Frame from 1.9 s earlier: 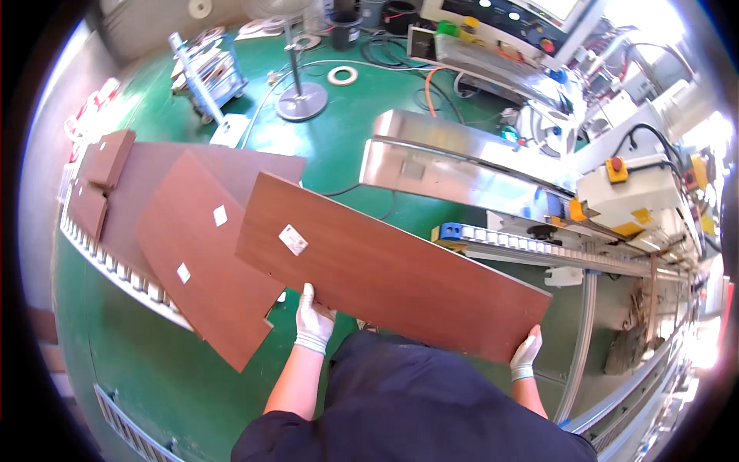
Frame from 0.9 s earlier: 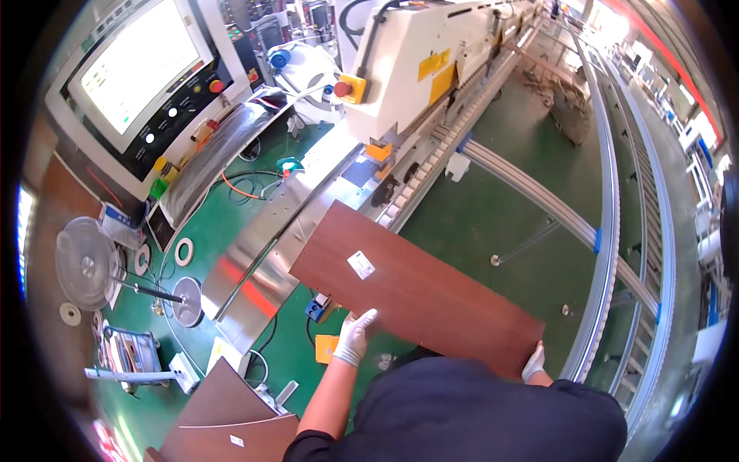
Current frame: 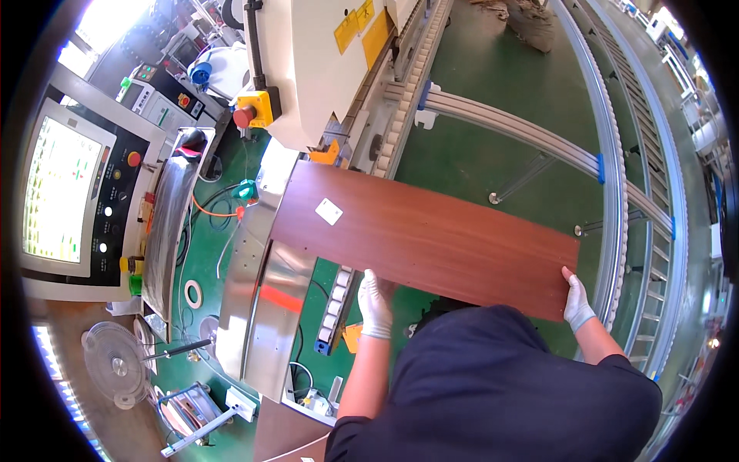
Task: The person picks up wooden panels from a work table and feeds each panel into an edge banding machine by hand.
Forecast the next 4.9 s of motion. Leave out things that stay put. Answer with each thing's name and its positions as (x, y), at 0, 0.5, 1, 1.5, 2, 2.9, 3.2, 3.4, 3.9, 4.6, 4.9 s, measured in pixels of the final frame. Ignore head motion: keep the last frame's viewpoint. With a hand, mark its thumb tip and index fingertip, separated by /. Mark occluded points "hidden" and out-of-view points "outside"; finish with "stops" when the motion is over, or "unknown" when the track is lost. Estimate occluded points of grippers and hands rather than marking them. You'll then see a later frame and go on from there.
long brown wooden panel with white label: (427, 237) (446, 145) (480, 103) (489, 134) (489, 134) (489, 134) (489, 134) (489, 134) (489, 134) hidden hidden
long brown wooden panel with drilled holes: (311, 451) (311, 451) (311, 451) (311, 451) (311, 451) (326, 447) (339, 440) (337, 443) (338, 429) (339, 420) (326, 427)
left hand: (367, 270)/(380, 262) (388, 206)/(398, 205) (413, 195)/(421, 198) (370, 351)/(374, 352) (417, 448)/(421, 434) (383, 431)/(382, 421) (408, 428)/(408, 416) (401, 431)/(400, 423) (357, 451)/(351, 435) outside/(306, 461) outside
right hand: (568, 272)/(560, 267) (576, 216)/(566, 214) (563, 169)/(564, 163) (452, 239)/(453, 234) (424, 255)/(423, 255) (411, 331)/(409, 326) (393, 360)/(396, 356) (385, 388)/(384, 381) (356, 412)/(347, 402) (398, 432)/(361, 393) (400, 426)/(360, 403)

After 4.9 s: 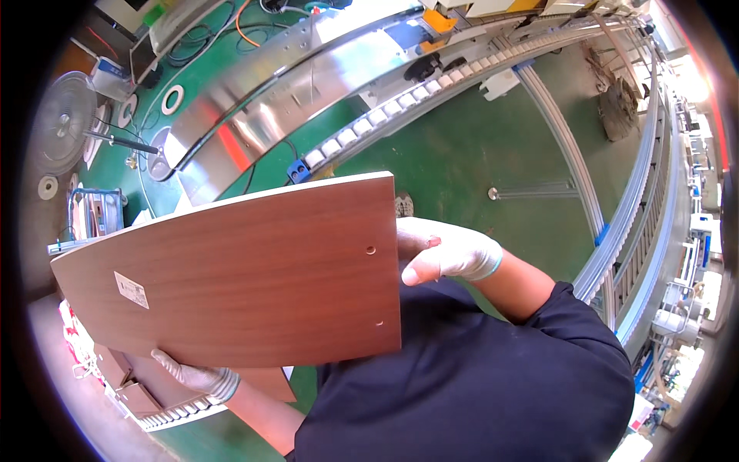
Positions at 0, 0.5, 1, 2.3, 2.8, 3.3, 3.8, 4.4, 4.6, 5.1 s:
long brown wooden panel with drilled holes: (231, 281) (241, 211) (432, 176) (480, 147) (457, 159) (489, 104) (538, 85) (595, 86) stops
left hand: (154, 352)/(156, 325) (205, 288)/(213, 256) (258, 145)/(315, 129) (385, 50)/(380, 30) (301, 93)/(303, 89) (368, 101)/(366, 111) (419, 64)/(426, 75) (432, 96)/(423, 73) (387, 121)/(375, 97) (296, 328)/(303, 332)
right hand: (411, 282)/(341, 235) (497, 166)/(479, 159) (539, 278)/(526, 272) (525, 274)/(516, 267) (525, 280)/(513, 274) (536, 258)/(524, 254) (559, 229)/(551, 228) (563, 160)/(566, 156) (476, 150)/(469, 147) (452, 187)/(447, 186)

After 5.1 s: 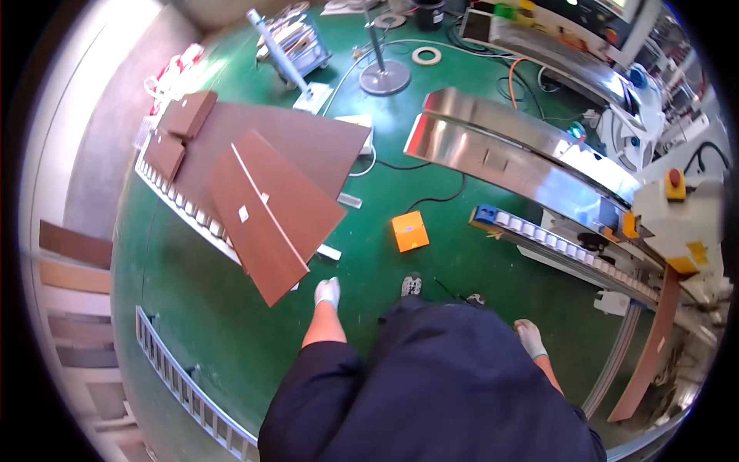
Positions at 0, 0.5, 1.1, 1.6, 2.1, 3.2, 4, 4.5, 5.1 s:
long brown wooden panel with white label: (254, 229) (255, 232) (269, 227) (289, 227) (393, 237) (587, 312) (640, 317) (626, 339) (647, 349)
left hand: (334, 278)/(331, 285) (267, 301)/(274, 300) (319, 272)/(332, 274) (347, 268)/(367, 268) (318, 241)/(329, 237) (530, 236)/(524, 245) (585, 262)/(572, 281) (595, 293)/(583, 303) (376, 252)/(368, 258)
right hand: (519, 327)/(517, 322) (499, 307)/(498, 307) (455, 290)/(455, 290) (391, 247)/(392, 245) (521, 300)/(513, 299) (491, 433)/(489, 421) (539, 434)/(538, 422) (558, 444)/(558, 438) (547, 322)/(547, 322)

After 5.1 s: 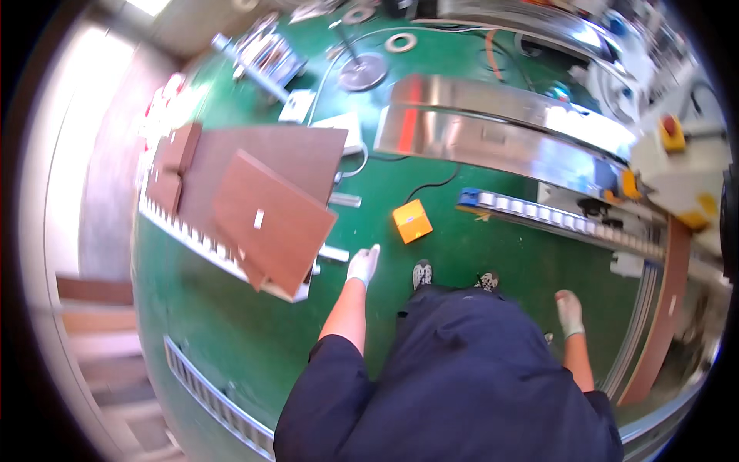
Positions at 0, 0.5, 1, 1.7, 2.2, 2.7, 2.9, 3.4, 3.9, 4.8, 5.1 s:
wide brown wooden panel with white label: (273, 219) (281, 216) (274, 222) (285, 246) (265, 239) (276, 299) (270, 304) (232, 287) (286, 179) (473, 308) (503, 277)
left hand: (378, 246)/(373, 253) (295, 291)/(306, 293) (303, 291)/(310, 289) (295, 328)/(302, 323) (311, 316)/(320, 314) (280, 387)/(297, 387) (265, 393)/(282, 397) (247, 391)/(262, 392) (222, 230)/(233, 227) (463, 153)/(459, 135) (427, 131)/(432, 116)
right hand: (563, 297)/(562, 297) (550, 289)/(551, 287) (496, 307)/(500, 302) (528, 274)/(525, 271) (431, 270)/(437, 266) (339, 243)/(345, 237) (305, 238)/(305, 225) (305, 221)/(317, 221) (449, 199)/(443, 203) (423, 386)/(413, 377) (430, 385)/(432, 378)

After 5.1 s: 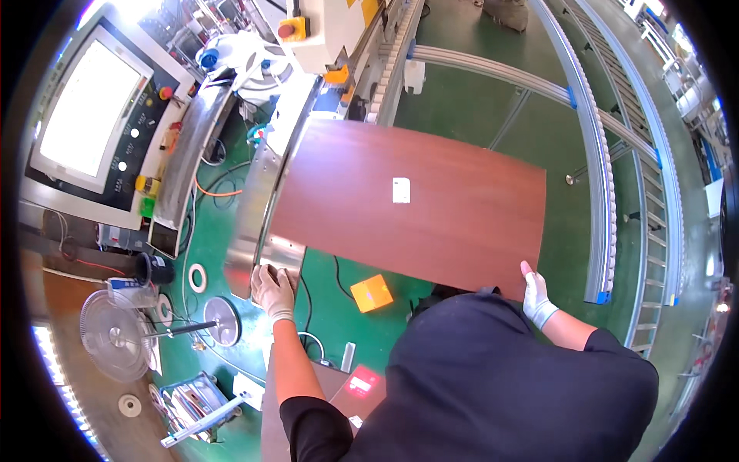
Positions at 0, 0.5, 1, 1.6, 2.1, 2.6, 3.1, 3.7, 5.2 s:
wide brown wooden panel with white label: (406, 206) (385, 173) (396, 123) (421, 77) (434, 88) (434, 88) (434, 88) hidden hidden
wide brown wooden panel with red sticker: outside outside outside outside outside (357, 435) (377, 452) outside (334, 423)
left hand: (279, 271)/(266, 264) (278, 278)/(265, 271) (280, 281)/(266, 274) (278, 283)/(264, 282) (401, 382)/(394, 390) (434, 400)/(439, 394) (457, 413)/(451, 403) (451, 443)/(443, 439) outside
right hand: (525, 263)/(519, 263) (529, 230)/(527, 237) (534, 168)/(530, 176) (525, 126)/(521, 130) (441, 250)/(438, 244) (396, 255)/(393, 251) (424, 252)/(420, 251) (387, 302)/(384, 297) (331, 291)/(317, 302)

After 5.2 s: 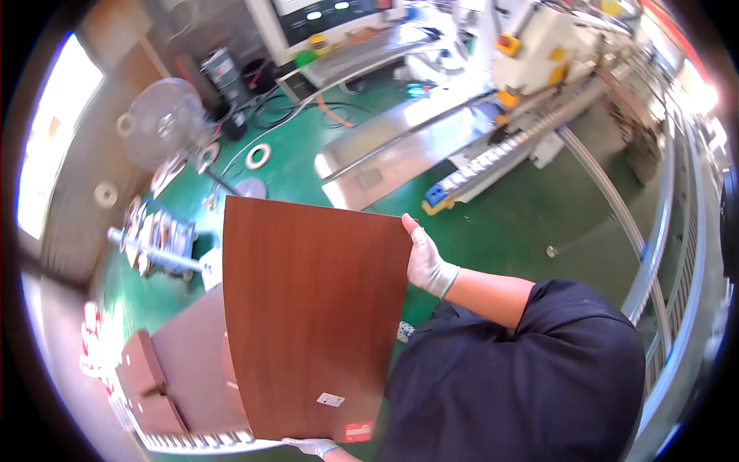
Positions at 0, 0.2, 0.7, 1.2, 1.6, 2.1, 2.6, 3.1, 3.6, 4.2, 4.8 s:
wide brown wooden panel with red sticker: (314, 318) (367, 263) (474, 232) (514, 220) (530, 193) (526, 174) (540, 167) (562, 147) (584, 138) stops
left hand: (283, 435)/(286, 424) (254, 364)/(260, 357) (371, 165)/(368, 164) (402, 175)/(395, 158) (389, 206)/(378, 179) (382, 209)/(377, 178) (379, 210)/(381, 182) (384, 209)/(382, 183) (345, 350)/(338, 352) (329, 404)/(338, 403) (321, 406)/(328, 403)
right hand: (408, 218)/(388, 219) (483, 219)/(478, 218) (549, 311)/(533, 313) (547, 329)/(533, 332) (556, 302)/(553, 304) (560, 292)/(560, 292) (592, 261)/(585, 261) (599, 226)/(608, 231) (483, 257)/(477, 261) (537, 213)/(536, 219) (510, 243)/(507, 246)

